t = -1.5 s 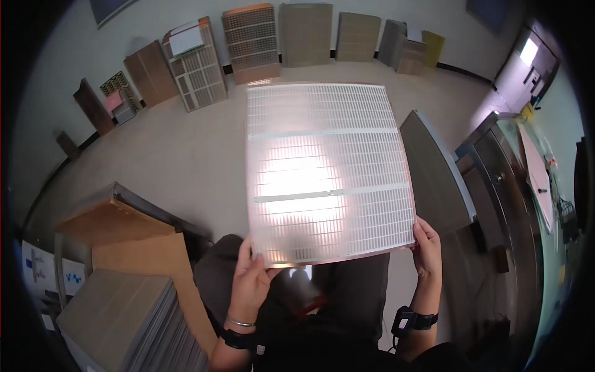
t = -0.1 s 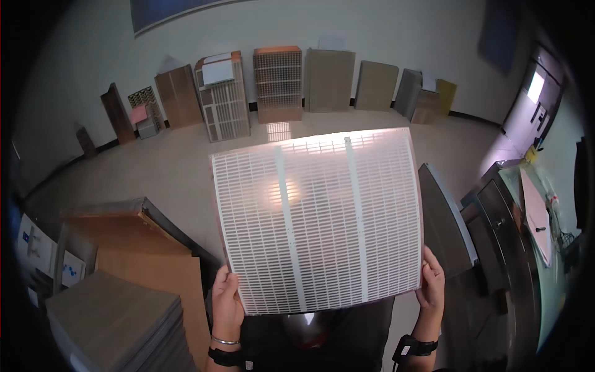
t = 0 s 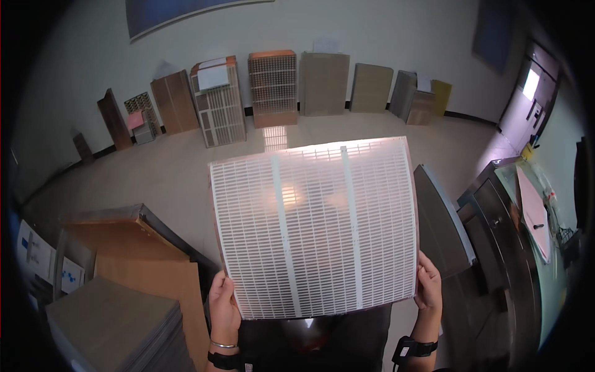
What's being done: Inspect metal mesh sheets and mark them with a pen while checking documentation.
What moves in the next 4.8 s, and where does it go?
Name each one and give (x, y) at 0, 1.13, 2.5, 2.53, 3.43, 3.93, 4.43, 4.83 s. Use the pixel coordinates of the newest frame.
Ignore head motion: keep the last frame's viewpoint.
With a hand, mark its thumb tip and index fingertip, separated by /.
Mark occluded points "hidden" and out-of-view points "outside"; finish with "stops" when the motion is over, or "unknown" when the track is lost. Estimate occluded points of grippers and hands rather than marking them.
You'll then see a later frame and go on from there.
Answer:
copper and white grid sheet with blue back: (318, 231) (281, 224) (276, 240) (274, 241) (111, 266) (154, 266) (153, 259) (155, 270)
left hand: (228, 278)/(235, 268) (282, 298)/(283, 278) (243, 291)/(251, 275) (242, 291)/(250, 275) (149, 327)/(142, 314) (164, 318)/(155, 300) (186, 320)/(178, 296) (183, 319)/(177, 297)
right hand: (422, 269)/(414, 252) (359, 281)/(354, 265) (372, 272)/(367, 253) (371, 273)/(366, 254) (224, 279)/(219, 270) (278, 277)/(270, 267) (261, 278)/(254, 262) (257, 287)/(249, 272)

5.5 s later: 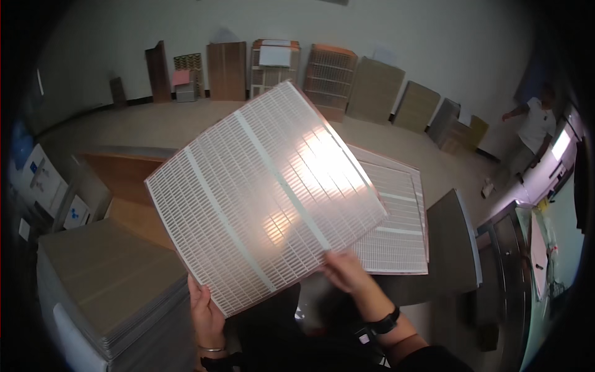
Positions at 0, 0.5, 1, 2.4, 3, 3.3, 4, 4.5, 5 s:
copper and white grid sheet with blue back: (265, 197) (230, 198) (150, 205) (135, 268) stops
copper and white grid sheet with blue back: (390, 219) (390, 219) (390, 219) (399, 210) (409, 210) (381, 186) (366, 212) (370, 213) (357, 195)
left hand: (205, 284)/(196, 263) (163, 283)/(147, 266) (227, 306)/(232, 293) (320, 270)/(313, 249) (287, 260)/(282, 242) (328, 274)/(319, 249) (266, 266)/(265, 250) (256, 265)/(257, 248) (264, 263)/(279, 244)
right hand: (332, 252)/(322, 239) (336, 216)/(325, 205) (192, 240)/(198, 242) (432, 266)/(427, 260) (416, 266)/(406, 256) (373, 277)/(365, 261) (426, 261)/(419, 255) (419, 268)/(409, 265) (397, 262)/(389, 252)

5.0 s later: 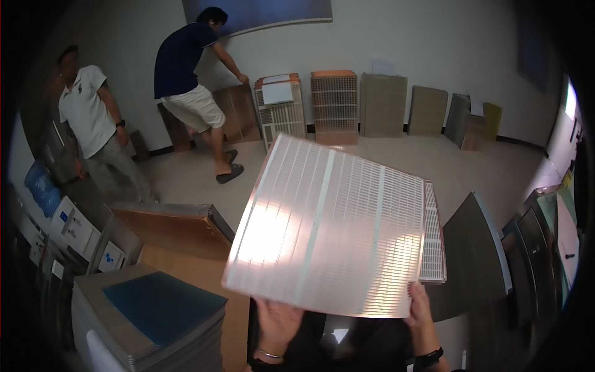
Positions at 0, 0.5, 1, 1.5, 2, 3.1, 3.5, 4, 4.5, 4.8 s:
copper and white grid sheet with blue back: (330, 232) (335, 253) (338, 219) (337, 250) (352, 254) (177, 235) (154, 300) (166, 308) stops
copper and white grid sheet with blue back: (432, 232) (432, 232) (432, 232) (432, 232) (432, 232) (432, 232) (432, 232) (432, 232) (379, 225) (386, 227)
left hand: (267, 297)/(283, 280) (287, 301)/(291, 289) (295, 303)/(309, 284) (266, 297)/(271, 286) (251, 290)/(261, 282) (248, 324)/(250, 310) (259, 331)/(263, 316) (279, 313)/(288, 305) (319, 260)/(323, 256) (333, 265)/(333, 252)
right hand: (409, 284)/(401, 274) (453, 265)/(432, 256) (396, 284)/(392, 267) (446, 265)/(436, 252) (432, 270)/(422, 260) (237, 264)/(240, 265) (214, 313)/(205, 302) (330, 268)/(325, 253) (415, 266)/(423, 251) (425, 271)/(428, 258)

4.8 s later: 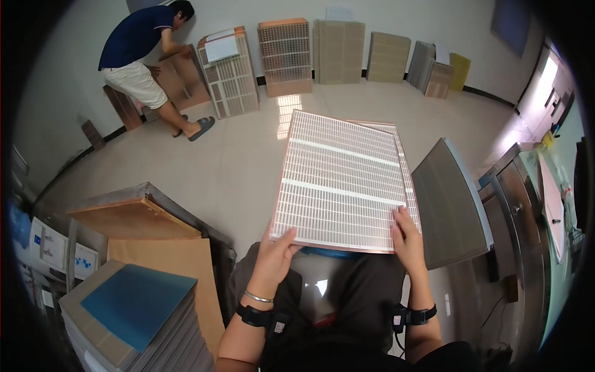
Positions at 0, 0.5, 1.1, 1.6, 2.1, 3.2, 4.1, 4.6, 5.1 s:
copper and white grid sheet with blue back: (341, 183) (342, 199) (335, 202) (323, 210) (335, 208) (336, 205) (333, 213) stops
white pen: hidden hidden hidden hidden hidden hidden hidden (408, 272) (390, 259)
left hand: (289, 229)/(289, 213) (274, 273)/(271, 251) (262, 276)/(259, 255) (274, 273)/(271, 256) (271, 271)/(281, 262) (245, 259)/(247, 245) outside/(294, 362) unknown
right hand: (397, 227)/(399, 212) (422, 235)/(411, 224) (409, 240)/(398, 231) (335, 297)/(329, 278) (385, 274)/(382, 260) unknown

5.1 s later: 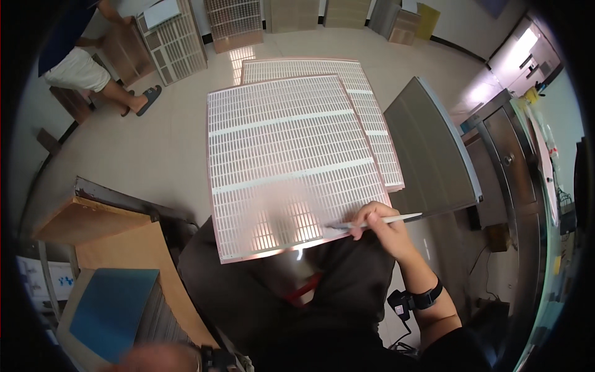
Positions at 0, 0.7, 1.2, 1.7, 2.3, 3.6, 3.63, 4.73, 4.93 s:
copper and white grid sheet with blue back: (293, 166) (295, 161) (291, 162) (290, 163) (287, 159) (309, 140) (312, 143) (306, 183) (301, 168)
white pen: (375, 221) (366, 215) (363, 212) (363, 212) (398, 198) (429, 201) (431, 204) (440, 215) (433, 216)
right hand: (372, 214)/(356, 217) (339, 229)/(339, 225) (339, 226)/(341, 225) (338, 227)/(339, 225) (385, 177)/(378, 171) (415, 180)/(406, 167) (411, 181)/(401, 169) (420, 192)/(405, 177) (411, 188)/(396, 174)

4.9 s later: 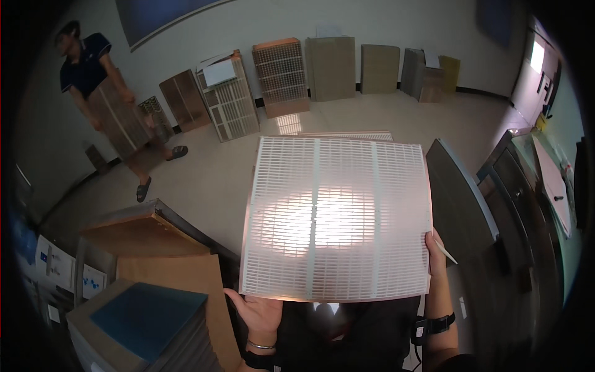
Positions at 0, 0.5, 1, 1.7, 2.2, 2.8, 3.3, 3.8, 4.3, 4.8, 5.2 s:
copper and white grid sheet with blue back: (339, 219) (327, 216) (300, 219) (192, 208) (143, 279) (145, 317) stops
copper and white grid sheet with blue back: (349, 136) (349, 136) (349, 136) (349, 136) (349, 136) (349, 136) (343, 190) (347, 225) (343, 226) (335, 226) (336, 221)
white pen: (444, 251) (426, 246) (413, 259) (304, 247) (201, 290) (222, 296) (375, 223) (435, 247) (446, 262) (439, 261) (441, 264)
left hand: (227, 286)/(251, 262) (230, 280)/(239, 266) (213, 286)/(220, 272) (202, 310)/(207, 295) (244, 317)/(246, 307) (238, 310)/(242, 302) (264, 264)/(269, 255) (298, 265)/(299, 253) (274, 275)/(275, 260) (263, 282)/(261, 266) (272, 292)/(272, 275)
right hand: (427, 232)/(416, 223) (408, 227)/(397, 217) (390, 253)/(380, 237) (271, 240)/(266, 235) (190, 295)/(186, 289) (208, 297)/(193, 285) (373, 216)/(367, 204) (430, 236)/(431, 226) (430, 243)/(422, 237) (423, 246)/(415, 241) (423, 247)/(416, 248)

